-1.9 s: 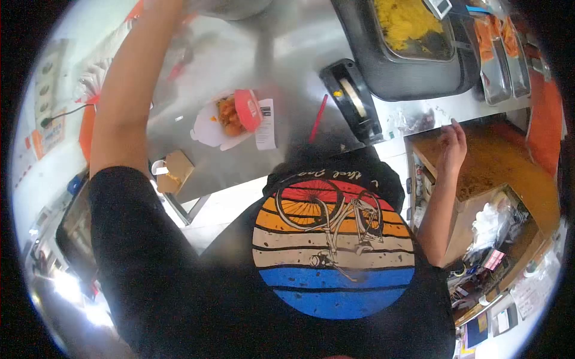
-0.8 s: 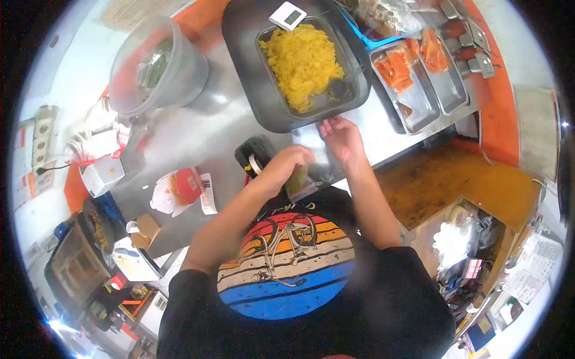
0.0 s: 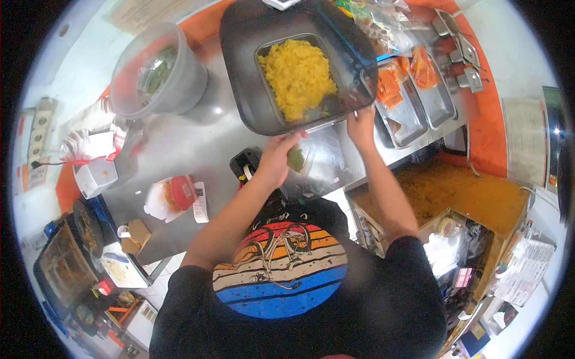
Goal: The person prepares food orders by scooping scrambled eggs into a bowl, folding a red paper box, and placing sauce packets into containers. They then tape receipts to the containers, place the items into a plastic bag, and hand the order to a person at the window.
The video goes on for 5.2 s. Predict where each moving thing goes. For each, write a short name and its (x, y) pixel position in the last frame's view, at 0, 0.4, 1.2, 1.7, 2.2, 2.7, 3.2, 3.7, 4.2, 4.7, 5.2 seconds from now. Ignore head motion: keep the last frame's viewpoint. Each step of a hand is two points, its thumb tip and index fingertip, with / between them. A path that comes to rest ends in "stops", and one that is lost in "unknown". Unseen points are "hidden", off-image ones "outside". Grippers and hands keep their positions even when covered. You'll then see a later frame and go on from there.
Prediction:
green sauce packet: (296, 160) (280, 153) (281, 158) (279, 154) (277, 158) (292, 126) (292, 127) (285, 164) (294, 168) (255, 190) (142, 236)
black mesh food cover: (296, 65) (298, 61) (294, 65) (297, 64) (282, 55) (277, 43) (279, 41) (298, 61) (295, 73) stops
metal scoop: (330, 104) (330, 105) (294, 116) (293, 116) (315, 124) (166, 189) (151, 184) (229, 144) (311, 113) stops
small white digital timer: (281, 3) (280, 3) (276, 3) outside outside outside outside outside (299, 34) (302, 56) (302, 56)
left hand: (295, 136)/(301, 136) (285, 123)/(287, 112) (285, 131)/(294, 133) (284, 131)/(295, 133) (288, 131)/(299, 131) (280, 105)/(285, 107) (278, 106)/(284, 106) (290, 137)/(294, 139) (300, 153)/(305, 150) (247, 188)/(249, 168) (137, 244)/(125, 235)
right hand: (350, 108)/(345, 98) (350, 98)/(346, 86) (304, 121)/(298, 108) (308, 121)/(307, 114) (327, 130)/(327, 132) (174, 196)/(176, 191) (166, 192)/(165, 187) (326, 124)/(323, 124) (349, 141)/(350, 132) (342, 151)/(345, 144) (335, 197)/(335, 188)

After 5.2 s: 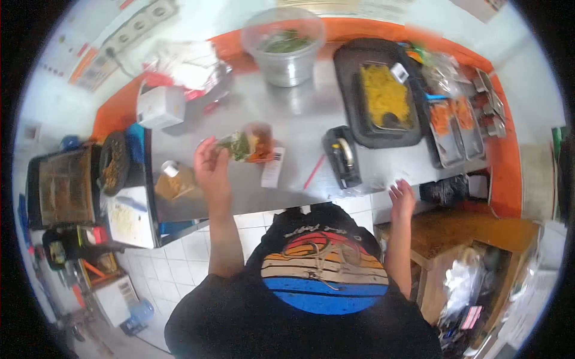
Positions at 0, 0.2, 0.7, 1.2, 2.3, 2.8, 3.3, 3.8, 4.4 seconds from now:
green sauce packet: (236, 145) (231, 147) (255, 158) hidden hidden hidden hidden hidden (389, 184)
left hand: (225, 152)/(213, 138) (221, 150)/(212, 139) (291, 145)/(278, 132) (458, 202)/(460, 191) unknown
right hand: (402, 184)/(401, 180) (395, 204)/(395, 201) (411, 231)/(413, 226) (489, 290)/(492, 289) unknown

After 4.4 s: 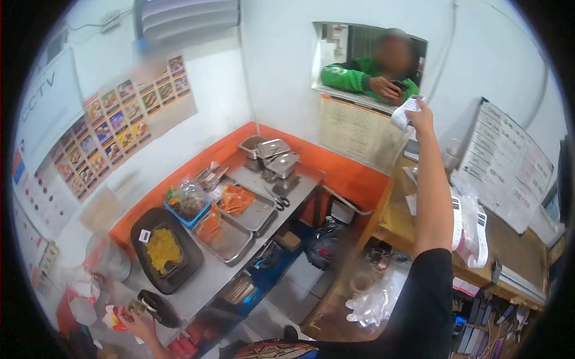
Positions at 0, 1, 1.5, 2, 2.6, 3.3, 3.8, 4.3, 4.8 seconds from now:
green sauce packet: (136, 308) (120, 321) (126, 334) (103, 314) (108, 316) hidden hidden hidden hidden
left hand: (131, 311)/(122, 306) (116, 325)/(107, 320) (122, 339)/(116, 334) (103, 340)/(99, 336) (114, 331)/(109, 325) (115, 327)/(109, 321) (110, 321)/(106, 316) (111, 323)/(109, 318) (113, 320)/(112, 311)
right hand: (406, 113)/(416, 100) (279, 159)/(281, 148) (124, 337)/(120, 327) (101, 316)/(97, 310) (111, 308)/(107, 299) (116, 319)/(114, 317) (117, 318)/(115, 311) (117, 318)/(117, 312) (121, 325)/(120, 319)

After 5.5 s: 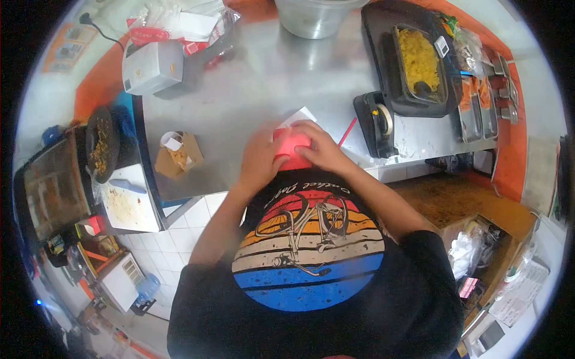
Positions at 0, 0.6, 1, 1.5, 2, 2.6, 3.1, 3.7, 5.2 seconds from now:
white order receipt: (171, 141) (171, 141) (171, 141) (171, 141) (171, 141) (171, 141) (171, 141) (171, 141) (151, 144)
left hand: (289, 156)/(282, 134) (281, 160)/(284, 152) (287, 148)/(282, 130) (278, 140)/(270, 127) (250, 216)/(250, 215) (246, 183)/(246, 188) (277, 173)/(281, 156) (286, 173)/(284, 157) (143, 157)/(139, 153)
right hand: (298, 151)/(296, 134) (293, 156)/(298, 144) (290, 148)/(297, 134) (295, 151)/(300, 137) (391, 140)/(395, 133) (393, 165)/(395, 167) (287, 155)/(294, 143) (321, 159)/(332, 154) (208, 154)/(209, 154)

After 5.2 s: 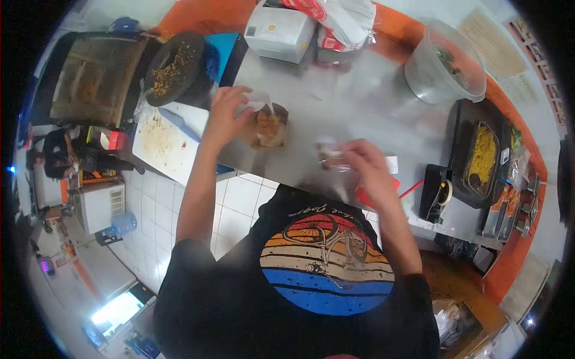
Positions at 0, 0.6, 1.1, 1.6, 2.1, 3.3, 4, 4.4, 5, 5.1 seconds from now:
black mesh food cover: (480, 154) (480, 154) (480, 154) (480, 154) (480, 154) (480, 154) (480, 154) (480, 154) (480, 154) (492, 156)
white order receipt: (256, 101) (264, 145) (280, 128) (316, 134) (347, 139) stops
brown paper food box: (268, 127) (268, 127) (268, 127) (268, 127) (284, 115) (318, 127) (318, 121) (327, 117) (338, 127) (338, 127)
small clear condiment packet: (332, 154) (282, 136) (301, 142) hidden hidden hidden hidden hidden hidden hidden
green sauce packet: hidden hidden hidden hidden hidden (447, 70) (323, 117) stops
left hand: (246, 109)/(246, 102) (257, 148)/(259, 134) (263, 108)/(264, 95) (230, 119)/(235, 99) (284, 139)/(272, 102) (313, 133)/(313, 112) (314, 142)/(316, 128) (379, 159)/(385, 140) (473, 219)/(471, 214) (474, 210)/(472, 207)
right hand: (345, 153)/(341, 153) (263, 146)/(264, 124) (282, 158)/(297, 131) (307, 154)/(315, 125) (306, 154)/(310, 137) (449, 59)/(449, 57) (387, 136)/(386, 128) (473, 211)/(468, 210) (476, 200)/(472, 194) (476, 200)/(475, 195)

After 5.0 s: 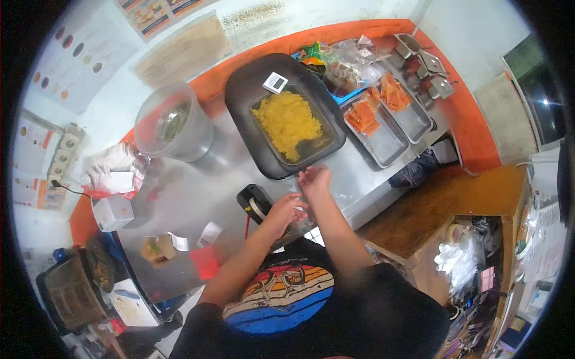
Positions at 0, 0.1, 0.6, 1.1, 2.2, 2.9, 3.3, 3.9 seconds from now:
black mesh food cover: (285, 115) (286, 114) (284, 68) (268, 47) (288, 116) (288, 108) (290, 114) (286, 108)
metal scoop: (305, 148) (305, 148) (303, 148) (294, 145) (270, 142) (270, 147) (278, 150) (269, 147)
small white digital timer: (275, 83) (275, 83) hidden hidden (280, 69) (279, 61) (282, 66) (279, 62)
left hand: (300, 202)/(302, 196) (301, 189)/(303, 185) (277, 98)/(284, 100) (239, 83)/(249, 91) (278, 158)/(278, 156) (276, 157)/(276, 154) stops
right hand: (318, 164)/(308, 165) (317, 164)/(311, 162) (314, 144)/(318, 142) (307, 152)/(306, 151) (279, 151)/(280, 149) (279, 151)/(281, 150) (289, 153)/(293, 148) (278, 152)/(282, 150)

